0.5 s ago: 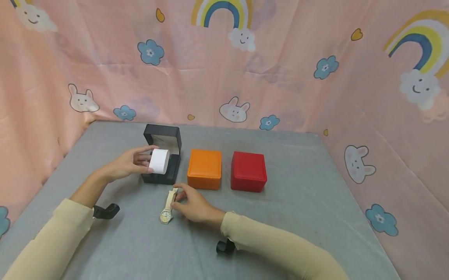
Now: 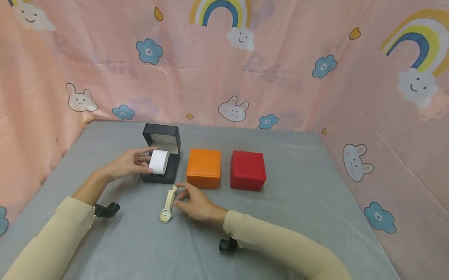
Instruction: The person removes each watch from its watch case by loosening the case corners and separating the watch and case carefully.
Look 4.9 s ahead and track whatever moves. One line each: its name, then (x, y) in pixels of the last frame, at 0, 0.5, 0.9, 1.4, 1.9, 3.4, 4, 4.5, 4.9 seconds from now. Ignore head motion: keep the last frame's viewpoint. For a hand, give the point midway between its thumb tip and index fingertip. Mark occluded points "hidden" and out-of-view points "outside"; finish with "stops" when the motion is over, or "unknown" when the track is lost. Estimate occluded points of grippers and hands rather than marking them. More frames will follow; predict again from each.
left hand: (162, 158) (162, 159) (162, 160) (162, 160) (164, 160) (166, 161) (178, 161) (186, 161) (190, 160)
right hand: (182, 194) (182, 193) (182, 193) (181, 194) (181, 196) (196, 190) (216, 180) (223, 175) (221, 175)

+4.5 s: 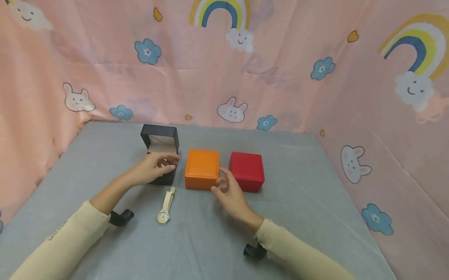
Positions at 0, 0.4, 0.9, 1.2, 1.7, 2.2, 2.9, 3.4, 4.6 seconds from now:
left hand: (185, 162) (188, 161) (199, 161) (202, 163) (203, 166) (203, 166) (203, 164) stops

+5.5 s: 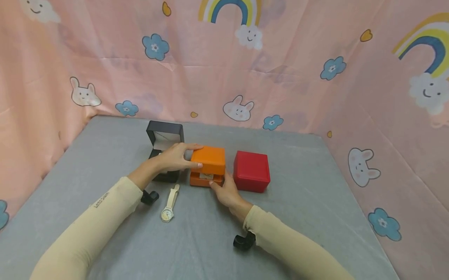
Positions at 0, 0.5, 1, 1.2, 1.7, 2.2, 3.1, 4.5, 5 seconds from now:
left hand: (210, 156) (212, 151) (212, 143) (210, 140) (204, 135) (203, 140) (203, 160) (211, 169) (212, 169)

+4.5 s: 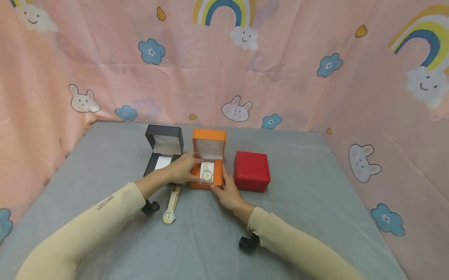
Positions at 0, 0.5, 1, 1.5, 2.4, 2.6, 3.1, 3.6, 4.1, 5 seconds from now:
cream strap wristwatch: (207, 176) (208, 177) (208, 177) (208, 177) (206, 169) (206, 167) (206, 167) (203, 169) stops
left hand: (211, 170) (211, 170) (212, 169) (211, 169) (210, 162) (209, 161) (209, 163) (205, 164) stops

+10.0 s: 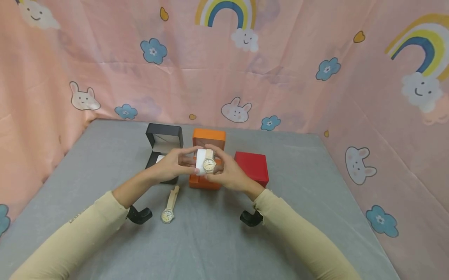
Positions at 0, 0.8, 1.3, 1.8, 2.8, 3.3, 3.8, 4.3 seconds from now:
cream strap wristwatch: (209, 164) (211, 166) (210, 166) (211, 165) (210, 165) (210, 164) (217, 157) (221, 164)
left hand: (208, 159) (207, 160) (205, 161) (205, 158) (203, 161) (204, 159) (199, 154) (201, 159)
right hand: (211, 161) (212, 163) (211, 162) (210, 160) (212, 161) (214, 156) (221, 150) (224, 157)

